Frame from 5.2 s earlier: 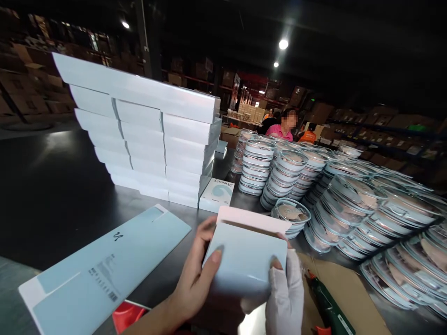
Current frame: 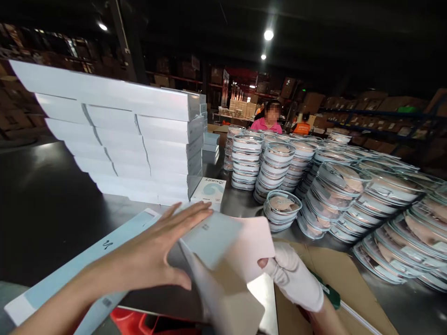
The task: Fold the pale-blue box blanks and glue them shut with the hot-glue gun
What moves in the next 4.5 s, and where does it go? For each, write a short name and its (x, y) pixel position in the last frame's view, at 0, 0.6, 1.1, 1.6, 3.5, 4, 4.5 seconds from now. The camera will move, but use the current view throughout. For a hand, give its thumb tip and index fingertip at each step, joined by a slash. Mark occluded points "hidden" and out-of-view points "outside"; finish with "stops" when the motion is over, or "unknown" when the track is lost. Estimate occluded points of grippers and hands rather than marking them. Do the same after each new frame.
pale-blue cardboard box: (227, 265) (207, 257) (249, 260) (235, 275) (237, 260) (232, 263) (228, 268)
green hot-glue gun: (325, 293) (325, 293) hidden hidden hidden (309, 270) (306, 276)
round clear case with blue trim: (283, 206) (269, 206) hidden hidden hidden hidden hidden
left hand: (193, 270)/(201, 226) (189, 238)/(202, 237) (231, 254)/(246, 242) (213, 290)/(225, 242) (230, 273)/(236, 244) (219, 267)/(225, 240) (210, 283)/(222, 253)
right hand: (258, 265)/(248, 276) (262, 214)/(263, 210) unknown

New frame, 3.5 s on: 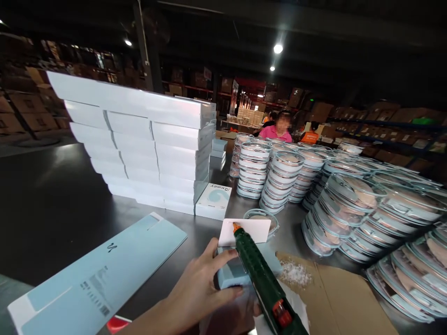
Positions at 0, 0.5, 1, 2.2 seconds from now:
pale-blue cardboard box: (241, 274) (235, 277) (232, 282) (251, 231)
green hot-glue gun: hidden (320, 292) (316, 299) (310, 287)
left hand: (234, 289)/(240, 256) (221, 281)/(229, 250) (212, 299)/(226, 265) (196, 239)/(199, 218)

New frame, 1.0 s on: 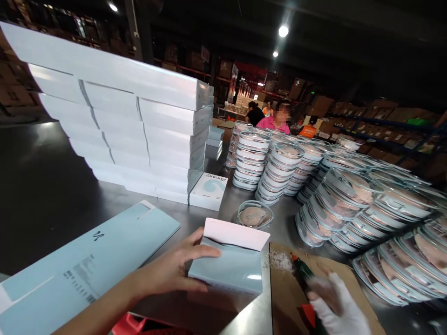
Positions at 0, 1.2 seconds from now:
pale-blue cardboard box: (227, 274) (249, 224)
green hot-glue gun: (309, 290) (306, 281)
left hand: (206, 290)/(221, 257) (191, 230)/(195, 208)
right hand: (307, 295)/(313, 270) (247, 250)/(253, 230)

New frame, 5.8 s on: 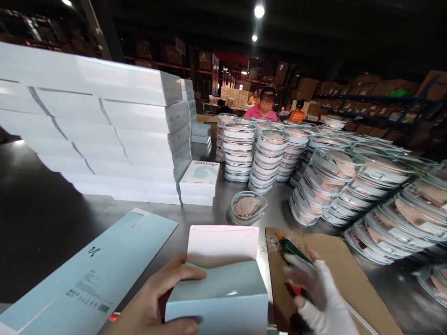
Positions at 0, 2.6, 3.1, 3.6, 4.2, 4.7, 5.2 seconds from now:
pale-blue cardboard box: (219, 293) (210, 211) (210, 211) (223, 223) (205, 269) (202, 266) (222, 278)
green hot-glue gun: (299, 270) (291, 276) (291, 276) (291, 276) (291, 276) (291, 276) hidden
round clear case with blue trim: (248, 207) (248, 207) (248, 207) (248, 207) (246, 208) (270, 197) hidden
left hand: (191, 324)/(204, 279) (101, 259)/(222, 242) outside/(200, 293) (210, 222)/(214, 206) (182, 300)/(198, 232) (188, 286)/(198, 248) (201, 301)/(209, 230)
right hand: (297, 292)/(299, 256) (178, 270)/(175, 231) (240, 229)/(235, 228) (290, 228)/(287, 220) (245, 217)/(246, 211) (280, 193)/(280, 192) unknown

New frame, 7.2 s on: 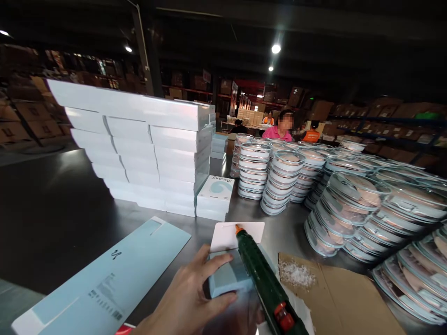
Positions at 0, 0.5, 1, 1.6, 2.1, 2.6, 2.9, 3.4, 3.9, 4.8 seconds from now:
pale-blue cardboard box: (234, 277) (228, 284) (220, 281) (217, 282) (241, 263) (216, 178) stops
pale-blue cardboard box: (108, 281) (108, 281) (108, 281) (108, 281) (108, 281) (123, 280) (133, 266) (140, 279) (140, 281) (183, 296)
left hand: (224, 291)/(233, 258) (209, 291)/(218, 257) (201, 298)/(215, 262) (201, 293)/(213, 284) (191, 246)/(196, 220) (115, 250)/(110, 245) (124, 231)/(119, 228) (136, 244)/(132, 241) (136, 246)/(127, 241) (178, 284)/(172, 274)

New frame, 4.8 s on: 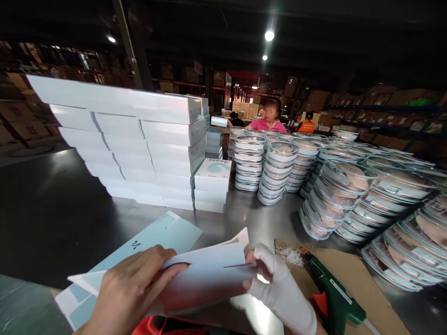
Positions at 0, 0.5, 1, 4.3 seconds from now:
pale-blue cardboard box: (185, 277) (226, 296) (244, 250) (232, 312)
left hand: (179, 266)/(174, 259) (201, 327)/(220, 262) (210, 257)/(214, 224) (204, 309)/(203, 277)
right hand: (240, 282)/(238, 268) (246, 281)/(236, 298) (267, 249)/(284, 214) (272, 329)/(288, 260)

